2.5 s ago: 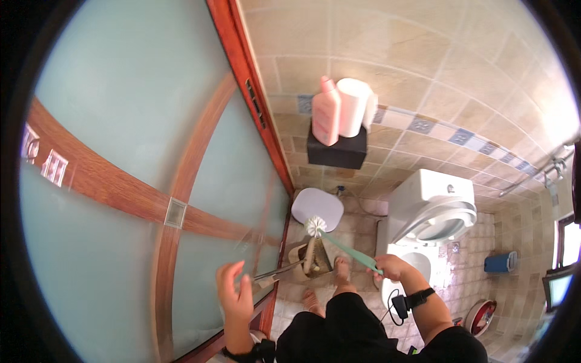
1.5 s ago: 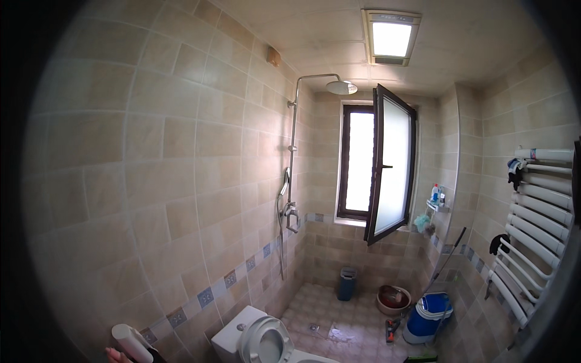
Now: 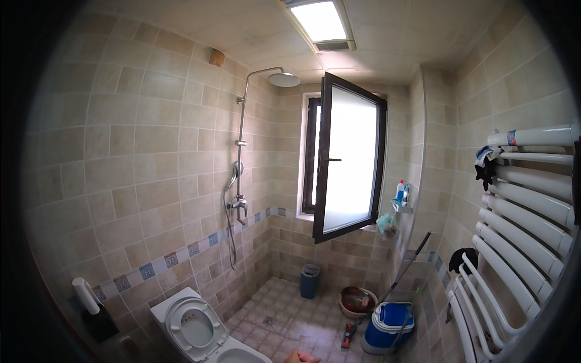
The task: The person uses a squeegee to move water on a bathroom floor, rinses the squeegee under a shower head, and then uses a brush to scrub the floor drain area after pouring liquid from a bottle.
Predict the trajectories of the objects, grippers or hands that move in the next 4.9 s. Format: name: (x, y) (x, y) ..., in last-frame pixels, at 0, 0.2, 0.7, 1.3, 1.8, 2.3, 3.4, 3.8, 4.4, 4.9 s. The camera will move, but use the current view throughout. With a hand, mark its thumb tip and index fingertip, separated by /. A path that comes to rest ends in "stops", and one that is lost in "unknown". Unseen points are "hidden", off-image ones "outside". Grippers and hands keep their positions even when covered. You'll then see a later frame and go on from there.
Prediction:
mint green toilet brush: hidden hidden (320, 338) (310, 327) (323, 317) (318, 300) (265, 292) (257, 290) (244, 307) (245, 301)
pink cleaner bottle: (306, 358) (305, 350) (302, 331) (296, 320) (316, 309) (317, 295) (293, 260) (283, 272) (250, 302) (267, 294)
pink bottle cap: hidden hidden hidden (281, 318) (297, 323) (311, 289) (260, 284) (253, 290) (242, 321) (239, 316)
left hand: (317, 359)/(305, 356) (312, 351)/(305, 347) (294, 333)/(296, 326) (290, 324)/(287, 317) (299, 313)/(300, 322) (308, 302)/(318, 307) (255, 292)/(262, 292) (249, 291)/(255, 290) (238, 309)/(243, 308) (238, 302)/(243, 301)
right hand: outside outside/(316, 359) (306, 348)/(309, 338) (306, 338)/(307, 329) (323, 327)/(320, 319) (330, 306)/(324, 302) (299, 269)/(297, 267) (288, 279)/(291, 276) (250, 304)/(252, 302) (267, 295)/(270, 294)

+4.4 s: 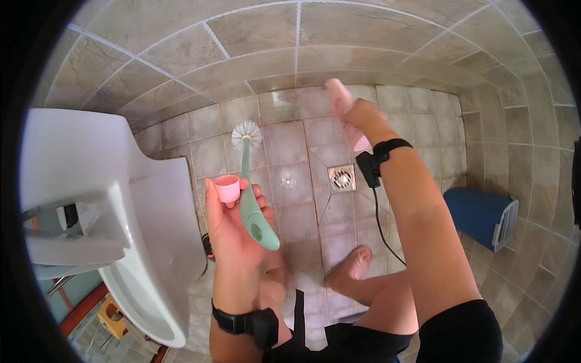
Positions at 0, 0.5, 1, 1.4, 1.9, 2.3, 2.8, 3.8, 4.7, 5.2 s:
mint green toilet brush: (248, 186) (299, 139) (299, 138) (281, 136) (336, 134) (345, 142) (328, 180) (389, 181) (392, 200) (415, 230)
pink cleaner bottle: (349, 114) (413, 129) (387, 114) (379, 116) (396, 151) (428, 240) (460, 262) (436, 319) (454, 275) (433, 229)
pink bottle cap: (227, 188) (279, 134) (281, 133) (264, 132) (320, 125) (328, 134) (306, 190) (382, 171) (389, 191) (421, 234)
left hand: (208, 180)/(242, 183) (259, 126)/(290, 131) (263, 124)/(294, 132) (246, 123)/(275, 128) (313, 116)/(333, 127) (322, 125)/(340, 136) (311, 186)/(319, 180) (386, 170)/(387, 171) (392, 188)/(394, 193) (429, 233)/(422, 226)
right hand: (347, 115)/(358, 112) (411, 130)/(417, 130) (385, 114)/(394, 116) (378, 122)/(388, 118) (389, 172)/(403, 158) (423, 252)/(430, 241) (460, 264)/(463, 263) (438, 321)/(441, 320) (445, 283)/(453, 278) (438, 246)/(448, 231)

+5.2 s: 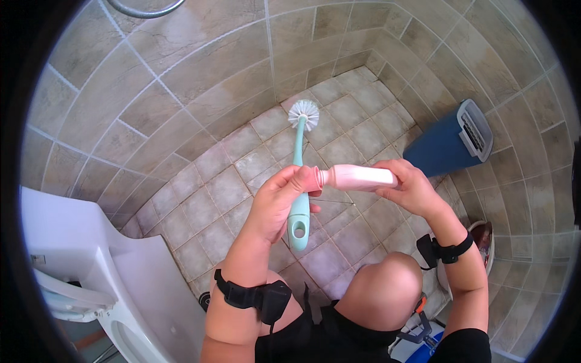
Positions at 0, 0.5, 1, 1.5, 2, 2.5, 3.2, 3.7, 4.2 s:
mint green toilet brush: (299, 177) (287, 163) (285, 163) (292, 154) (343, 163) (367, 170) (402, 200) (410, 203) (375, 181)
pink cleaner bottle: (360, 178) (344, 182) (341, 171) (331, 169) (407, 206) (379, 217) (431, 228) (449, 239) hidden
pink bottle cap: (310, 178) (307, 175) (307, 165) (281, 160) (408, 194) (353, 185) (459, 219) (489, 222) hidden
left hand: (306, 168)/(317, 173) (312, 179)/(312, 161) (295, 164)/(300, 157) (287, 158)/(287, 154) (329, 160)/(344, 170) (359, 191)/(359, 171) (402, 215)/(398, 200) (409, 219)/(407, 206) (382, 191)/(382, 180)
right hand: (382, 192)/(378, 169) (366, 198)/(361, 177) (368, 190)/(365, 170) (382, 193)/(379, 180) (433, 250)/(439, 234) (411, 261)/(414, 247) (442, 268)/(450, 254) (449, 283)/(458, 270) unknown

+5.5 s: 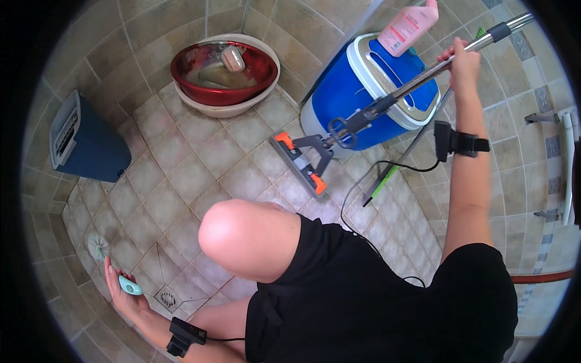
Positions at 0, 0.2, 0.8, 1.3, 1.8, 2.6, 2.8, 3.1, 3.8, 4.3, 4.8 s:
mint green toilet brush: (114, 271) (114, 273) (116, 262) (113, 283) (116, 284) (118, 278) (117, 284) (119, 293) (120, 281) (119, 296) (124, 327)
pink cleaner bottle: (407, 28) (407, 28) (407, 28) (403, 30) (303, 57) (245, 177) stops
pink bottle cap: (431, 5) (431, 5) (431, 5) (427, 4) (315, 16) (246, 169) stops
gray and orange sponge mop: (399, 93) (430, 116) (451, 153) (437, 150) stops
red metal basin: (224, 72) (224, 72) (224, 72) (224, 72) (224, 72) (224, 72) (224, 72) (224, 78) (236, 99) (238, 101) (196, 121)
beige plastic basin: (226, 81) (226, 81) (226, 81) (226, 81) (226, 81) (226, 81) (223, 77) (226, 82) (223, 95) (185, 217) (185, 217)
pink oval scrub brush: (232, 59) (232, 59) (232, 59) (232, 59) (232, 59) (232, 59) (232, 59) (234, 69) (240, 83) (242, 88) (177, 105)
left hand: (109, 268)/(105, 259) (109, 268)/(105, 259) (112, 260)/(107, 250) (115, 273)/(110, 263) (116, 278)/(111, 270) (121, 277)/(115, 270) (122, 281)/(117, 275) (123, 290)/(117, 285) (126, 276)/(119, 269) (120, 289)/(113, 281) (116, 323)/(108, 315)
right hand: (454, 39)/(451, 44) (473, 63)/(473, 68) (485, 125)/(486, 134) (419, 33)/(432, 35) (317, 66)/(320, 52) (257, 108)/(255, 108) (255, 100)/(252, 102) (258, 111)/(257, 114) (298, 110)/(294, 121) (292, 103)/(294, 107) (257, 92)/(256, 95)

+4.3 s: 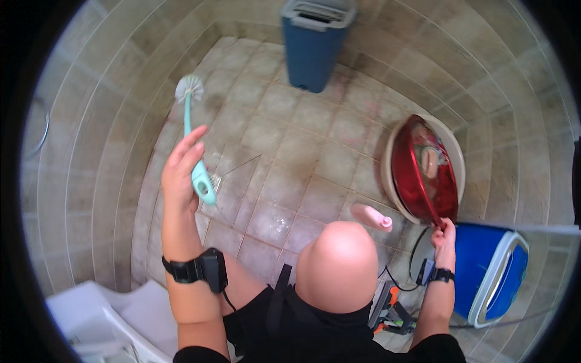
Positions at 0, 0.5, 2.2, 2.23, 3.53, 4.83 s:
mint green toilet brush: (190, 145) (153, 165) (138, 179) (136, 175) (177, 142) (142, 174)
red metal basin: (425, 172) (395, 148) (261, 127) (267, 125) (428, 176) (291, 130)
beige plastic basin: (419, 172) (419, 172) (419, 172) (419, 172) (419, 172) (310, 77)
pink oval scrub brush: (429, 162) (392, 117) (224, 199) stops
left hand: (202, 146)/(203, 130) (154, 154)/(155, 135) (132, 166)/(135, 146) (133, 165)/(136, 145) (176, 145)/(177, 128) (140, 169)/(142, 149)
right hand: (442, 217)/(439, 220) (447, 190)/(445, 191) (278, 101)/(263, 79) (288, 101)/(273, 78) (436, 219)/(435, 216) (345, 129)/(346, 128)

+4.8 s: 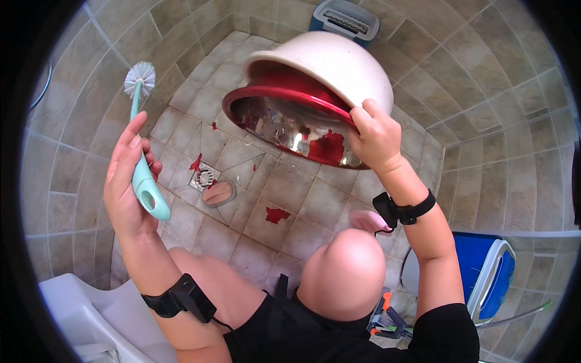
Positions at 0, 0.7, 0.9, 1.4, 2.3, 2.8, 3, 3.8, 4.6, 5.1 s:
mint green toilet brush: (136, 145) (139, 131) (146, 113) (172, 105) (183, 105) (180, 104) (182, 109) (196, 110) (240, 128) (213, 77)
pink cleaner bottle: (369, 221) (369, 221) (369, 221) (369, 221) (369, 221) (369, 221) (369, 221) (403, 292) (401, 308) (401, 308)
pink bottle cap: (386, 226) (386, 226) (386, 226) (386, 226) (386, 226) (386, 226) (386, 226) (418, 308) (408, 318) (376, 348)
red metal basin: (298, 125) (327, 78) (427, 93) (535, 294) (518, 310) (524, 307) stops
beige plastic basin: (325, 73) (369, 18) (495, 67) (497, 310) (505, 305) (508, 299) stops
left hand: (135, 138)/(140, 119) (136, 129)/(141, 108) (142, 118)/(150, 99) (170, 102)/(181, 85) (177, 102)/(187, 86) (180, 100)/(190, 87) (176, 107)/(187, 93) (192, 109)/(201, 98) (250, 142)/(224, 111) (184, 120)/(173, 97)
right hand: (357, 126)/(360, 125) (398, 92)/(400, 70) (488, 131)/(495, 106) unknown

